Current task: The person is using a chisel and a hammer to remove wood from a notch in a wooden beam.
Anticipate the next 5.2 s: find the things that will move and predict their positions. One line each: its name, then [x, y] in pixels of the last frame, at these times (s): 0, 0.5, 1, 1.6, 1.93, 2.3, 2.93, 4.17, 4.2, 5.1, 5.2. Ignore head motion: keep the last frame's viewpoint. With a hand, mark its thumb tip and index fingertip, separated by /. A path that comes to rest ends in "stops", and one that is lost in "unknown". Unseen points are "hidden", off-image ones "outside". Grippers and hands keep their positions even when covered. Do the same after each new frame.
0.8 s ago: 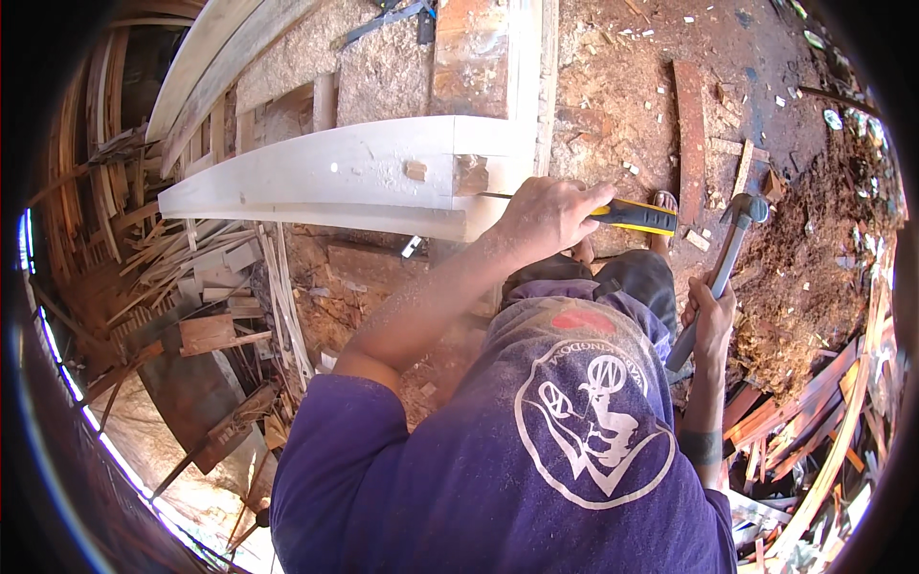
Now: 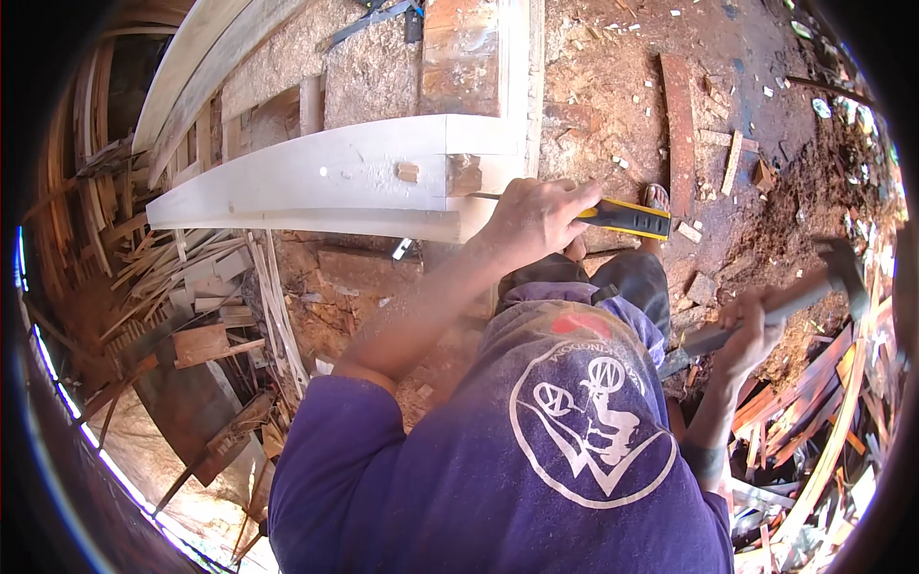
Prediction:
yellow and black chisel: [595, 212] [592, 211] [580, 208] [601, 247] [595, 231] [596, 208] [598, 207] [580, 204] [581, 202] [581, 187] [583, 181]
claw hammer with grey handle: [783, 306] [767, 320] [661, 271] [741, 277] [735, 271] [734, 267] [737, 264] [787, 298] [788, 295] [729, 244] [770, 253]
left hand: [585, 223]/[590, 196] [580, 218]/[583, 192] [575, 217]/[577, 193] [592, 248]/[593, 231] [582, 236]/[586, 218] [583, 220]/[583, 199] [588, 219]/[584, 198] [570, 216]/[571, 196] [571, 214]/[572, 194] [573, 187]/[567, 177] [575, 188]/[569, 177]
right hand: [738, 292]/[736, 297] [716, 298]/[715, 300] [657, 291]/[656, 289] [707, 282]/[713, 288] [700, 279]/[707, 286] [698, 279]/[705, 282] [701, 274]/[707, 279] [755, 279]/[760, 284] [752, 278]/[757, 283] [697, 259]/[696, 262] [714, 256]/[713, 264]

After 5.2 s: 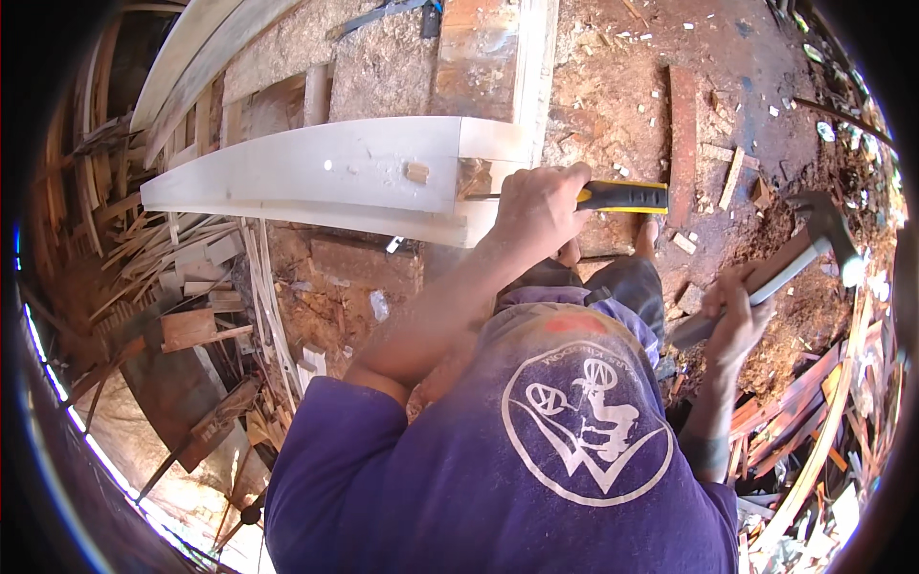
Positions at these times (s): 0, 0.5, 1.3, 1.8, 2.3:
yellow and black chisel: [592, 195] [586, 220] [433, 166] [408, 153] [427, 151]
claw hammer with grey handle: [768, 278] [775, 236] [762, 188] [718, 151] [658, 92]
left hand: [583, 201]/[579, 190] [585, 219]/[580, 196] [493, 157]/[470, 177] [462, 152]/[443, 178] [472, 160]/[456, 179]
right hand: [714, 277]/[713, 285] [742, 250]/[749, 254] [742, 213]/[748, 216] [711, 195]/[718, 190] [709, 159]/[706, 135]

